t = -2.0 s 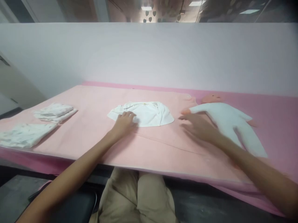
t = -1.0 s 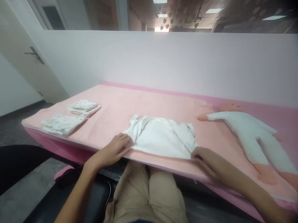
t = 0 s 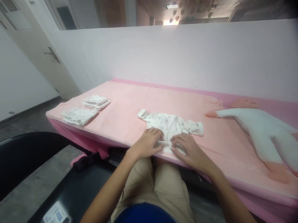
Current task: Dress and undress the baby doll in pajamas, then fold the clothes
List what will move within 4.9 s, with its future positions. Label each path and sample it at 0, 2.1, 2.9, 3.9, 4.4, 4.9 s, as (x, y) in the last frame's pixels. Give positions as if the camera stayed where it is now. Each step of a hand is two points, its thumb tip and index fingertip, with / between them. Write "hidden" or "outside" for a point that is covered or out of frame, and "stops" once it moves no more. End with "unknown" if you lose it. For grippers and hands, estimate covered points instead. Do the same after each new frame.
white patterned baby pajama top: (169, 129) (168, 133) (167, 127) (167, 135) stops
left hand: (165, 147)/(165, 142) (149, 117)/(149, 113) (155, 141)/(155, 130) (154, 141)/(154, 130) (154, 141)/(155, 130) (155, 128)/(155, 122)

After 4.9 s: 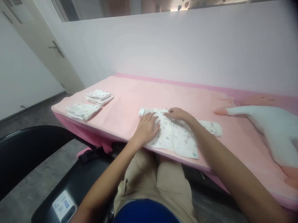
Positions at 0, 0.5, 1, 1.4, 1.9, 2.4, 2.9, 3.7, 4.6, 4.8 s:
left hand: (158, 125)/(159, 118) (163, 121)/(159, 112) (167, 119)/(163, 111) (168, 119)/(164, 111) (166, 117)/(165, 111) (172, 120)/(165, 111) (172, 120)/(166, 111) (191, 120)/(185, 119) (182, 116)/(178, 116) (180, 115)/(177, 115)
right hand: (164, 114)/(169, 116) (170, 115)/(174, 118) (171, 118)/(174, 119) (169, 118)/(173, 120) (164, 123)/(171, 127) (167, 132)/(173, 137) (167, 142)/(172, 150) (177, 151)/(177, 153) (187, 153)/(183, 143) (187, 158)/(183, 143)

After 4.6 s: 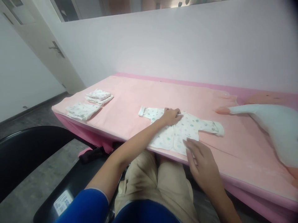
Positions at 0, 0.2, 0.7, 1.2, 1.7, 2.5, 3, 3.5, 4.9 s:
white patterned baby pajama top: (174, 133) (174, 133) (174, 133) (174, 133) (171, 127) (172, 127) (172, 127) (175, 136) (169, 134)
left hand: (183, 115)/(179, 116) (181, 114)/(178, 114) (185, 122)/(180, 118) (189, 131)/(184, 123) (202, 133)/(196, 123) (204, 126)/(202, 121) (202, 128)/(202, 119) (187, 100)/(192, 109) (173, 113)/(168, 110)
right hand: (188, 153)/(184, 143) (188, 159)/(184, 143) (192, 165)/(189, 149) (214, 131)/(216, 129) (221, 129)/(222, 131) unknown

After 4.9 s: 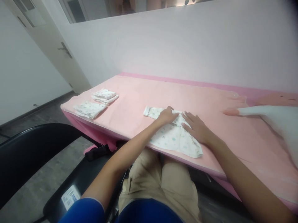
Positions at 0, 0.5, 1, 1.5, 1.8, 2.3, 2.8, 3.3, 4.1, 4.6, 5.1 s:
white patterned baby pajama top: (175, 134) (175, 134) (174, 133) (174, 132) (170, 131) (176, 134) (177, 132) (176, 133) (166, 127) (168, 125) (168, 125)
left hand: (179, 113)/(173, 110) (174, 113)/(172, 110) (171, 115)/(170, 109) (159, 110)/(161, 108) (148, 108)/(145, 110) (182, 96)/(182, 109) (171, 118)/(172, 116) (178, 113)/(177, 121) (176, 114)/(172, 111) (174, 114)/(172, 111) (173, 115)/(169, 106)
right hand: (183, 124)/(182, 114) (183, 125)/(181, 115) (183, 124)/(181, 114) (185, 123)/(181, 114) (173, 126)/(167, 118) (178, 106)/(182, 114) (183, 118)/(188, 115) (184, 121)/(188, 125) (172, 131)/(169, 125) (170, 142)/(161, 129) (162, 140)/(157, 133)

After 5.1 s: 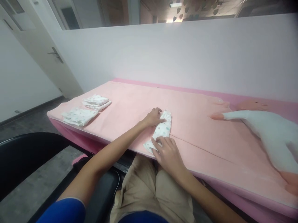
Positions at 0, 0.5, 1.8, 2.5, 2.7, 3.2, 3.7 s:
white patterned baby pajama top: (161, 131) (160, 136) (164, 133) (167, 120) (164, 118) (165, 121) (161, 121)
left hand: (166, 121)/(162, 113) (165, 131)/(173, 126) (164, 137)/(167, 126) (164, 124)/(164, 125) (162, 113)/(163, 118) (165, 115)/(158, 118) (159, 118)/(160, 117)
right hand: (155, 147)/(151, 140) (174, 152)/(159, 140) (168, 133)/(165, 127) (168, 119)/(167, 121) (165, 114)/(165, 115) (165, 119)/(172, 120) (159, 118)/(164, 109)

